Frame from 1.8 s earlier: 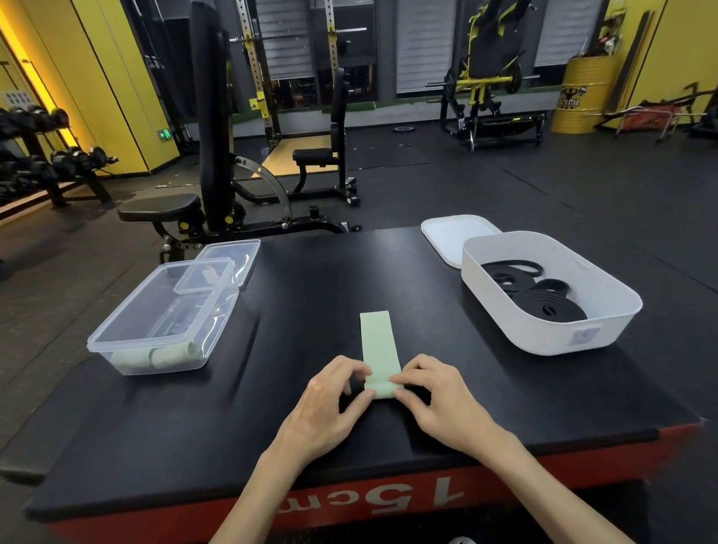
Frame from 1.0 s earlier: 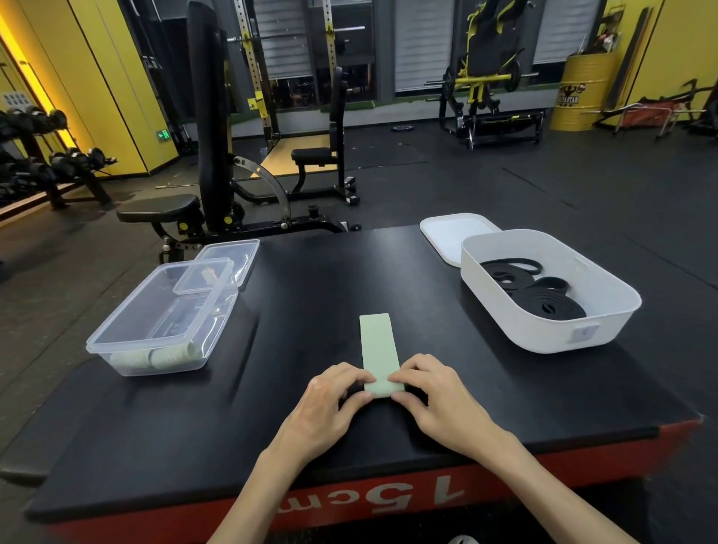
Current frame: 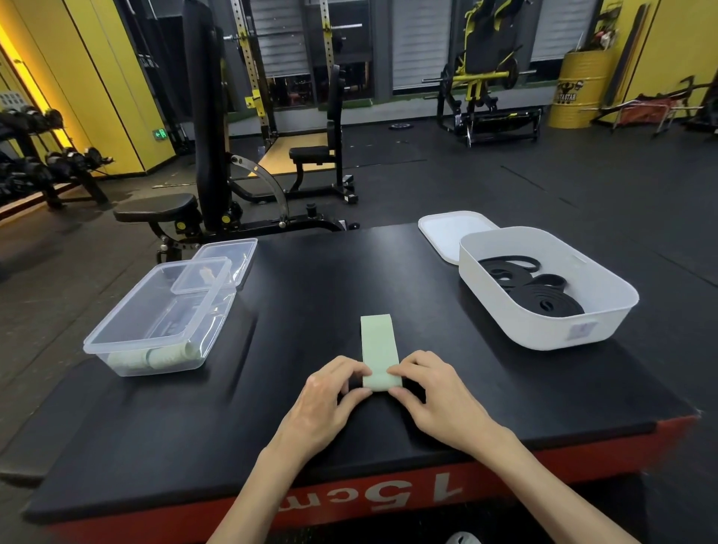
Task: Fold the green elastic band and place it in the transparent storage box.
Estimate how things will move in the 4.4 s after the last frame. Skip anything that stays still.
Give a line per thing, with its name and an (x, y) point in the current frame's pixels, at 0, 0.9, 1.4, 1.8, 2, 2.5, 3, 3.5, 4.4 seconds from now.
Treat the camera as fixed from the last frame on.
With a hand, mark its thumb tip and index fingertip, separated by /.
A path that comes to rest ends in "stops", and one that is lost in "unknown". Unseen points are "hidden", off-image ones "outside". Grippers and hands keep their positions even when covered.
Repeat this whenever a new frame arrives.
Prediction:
light green elastic band: (379, 353) (379, 357) (381, 360) (379, 358) (379, 358) (383, 363) stops

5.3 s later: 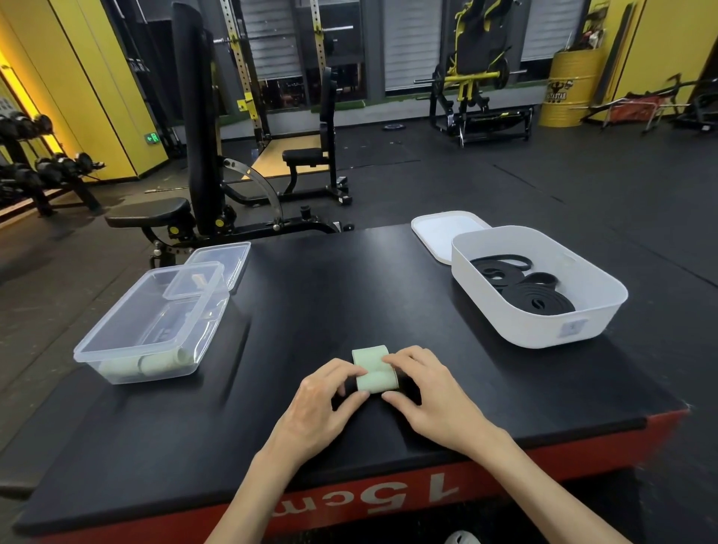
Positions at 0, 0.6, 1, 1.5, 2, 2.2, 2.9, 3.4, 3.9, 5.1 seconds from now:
light green elastic band: (374, 370) (374, 375) (373, 374) (374, 379) (376, 384) (376, 383) (376, 384) (376, 383) (374, 381) (309, 335)
left hand: (367, 391)/(367, 375) (369, 398)/(369, 376) (365, 391)/(367, 373) (366, 399)/(367, 377) (368, 394)/(367, 380) (369, 398)/(368, 378) (366, 387)/(366, 378) (368, 394)/(368, 378) (367, 388)/(369, 372) (318, 339)/(321, 330)
right hand: (385, 391)/(380, 362) (391, 388)/(380, 370) (390, 387)/(381, 366) (386, 386)/(378, 367) (387, 390)/(380, 371) (387, 389)/(379, 370) (386, 386)/(379, 369) (386, 384)/(379, 368) (388, 377)/(377, 357) (311, 342)/(310, 337)

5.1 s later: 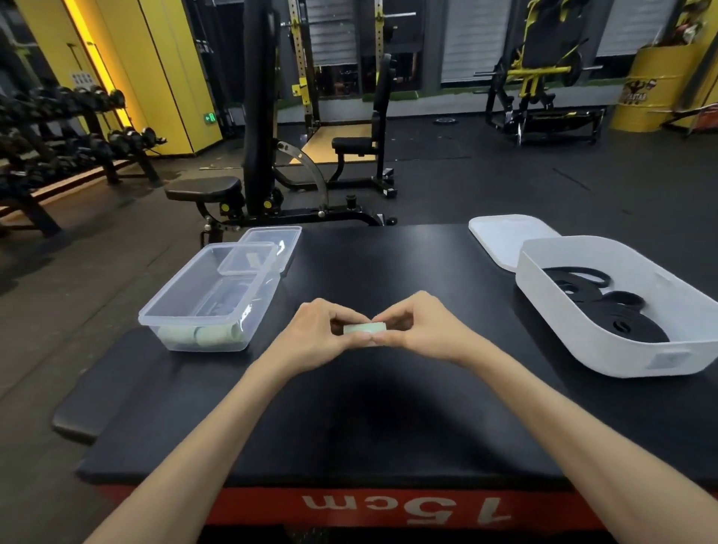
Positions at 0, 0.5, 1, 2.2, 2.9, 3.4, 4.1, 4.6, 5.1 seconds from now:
light green elastic band: (365, 331) (276, 301) (224, 302) (228, 325) stops
left hand: (374, 336)/(376, 326) (278, 302)/(280, 296) (222, 304)/(225, 301) (225, 326)/(229, 314) (220, 328)/(220, 321) (231, 287)/(229, 290) (234, 225)/(234, 226) (228, 252)/(228, 254) (224, 248)/(226, 247)
right hand: (367, 338)/(365, 332) (289, 289)/(300, 307) (277, 315)/(281, 297) (280, 313)/(280, 298) (280, 311)/(281, 301) (290, 281)/(294, 294) (289, 228)/(288, 236) (291, 253)/(295, 247) (291, 250)/(291, 241)

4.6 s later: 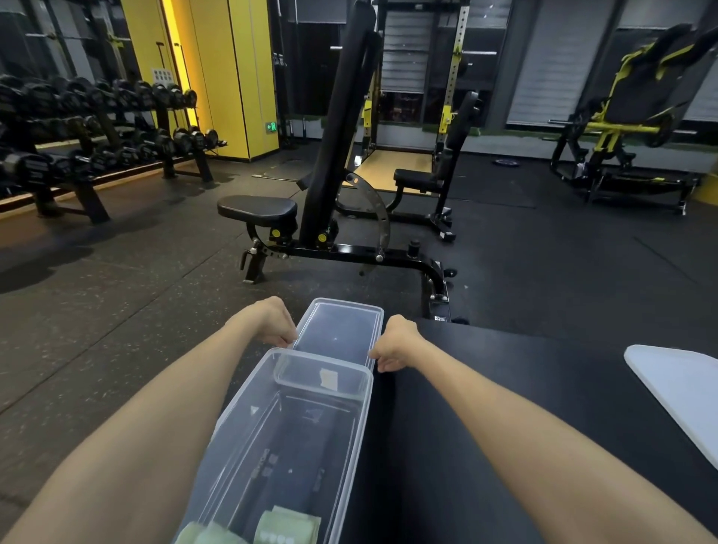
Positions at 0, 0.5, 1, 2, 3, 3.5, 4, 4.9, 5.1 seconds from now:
transparent plastic box lid: (331, 343) (331, 333) (316, 310) (285, 425) (284, 422) (290, 424) (289, 426) (282, 415) (257, 406)
left hand: (292, 341)/(291, 342) (286, 333)/(289, 332) (265, 326)/(263, 317) (227, 406)/(223, 423) (282, 384)/(273, 346) (308, 395)/(309, 367) (305, 406)/(310, 379) (294, 408)/(284, 406) (354, 413)/(346, 418)
right hand: (374, 357)/(381, 349) (377, 356)/(378, 343) (384, 346)/(385, 357) (334, 431)/(347, 454) (333, 405)/(359, 364) (316, 390)/(351, 355) (319, 397)/(348, 356) (314, 434)/(316, 443) (389, 434)/(386, 430)

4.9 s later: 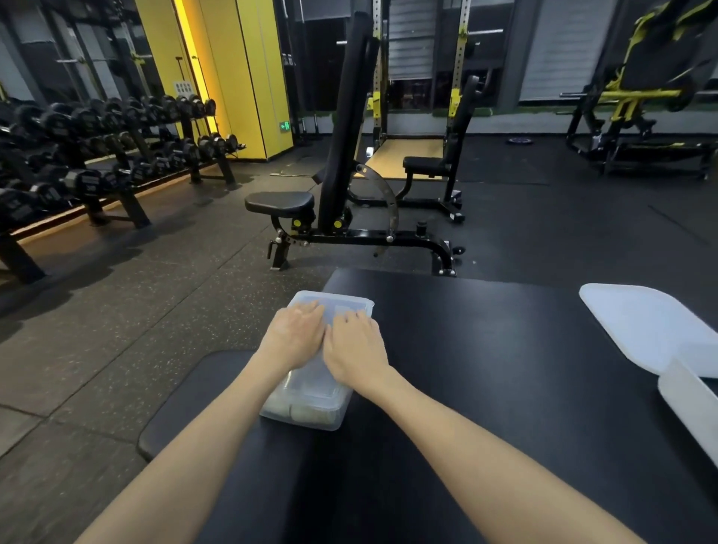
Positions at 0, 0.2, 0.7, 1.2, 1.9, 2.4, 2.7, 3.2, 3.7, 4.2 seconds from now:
transparent plastic box lid: (314, 353) (295, 346) (298, 332) stops
white plastic box lid: (647, 325) (647, 325) (647, 325) (647, 325) (651, 329) (644, 323) (680, 289) outside outside outside
left hand: (322, 322)/(316, 323) (360, 318)/(356, 325) (548, 345)/(541, 315) (628, 323)/(619, 330) (631, 322)/(620, 316) (611, 322)/(608, 318) (636, 285)/(642, 282) (683, 320)/(680, 318) outside/(665, 344) outside/(687, 362)
right hand: (335, 329)/(338, 338) (381, 322)/(380, 324) (571, 356)/(561, 339) outside/(701, 343) outside outside outside outside outside outside

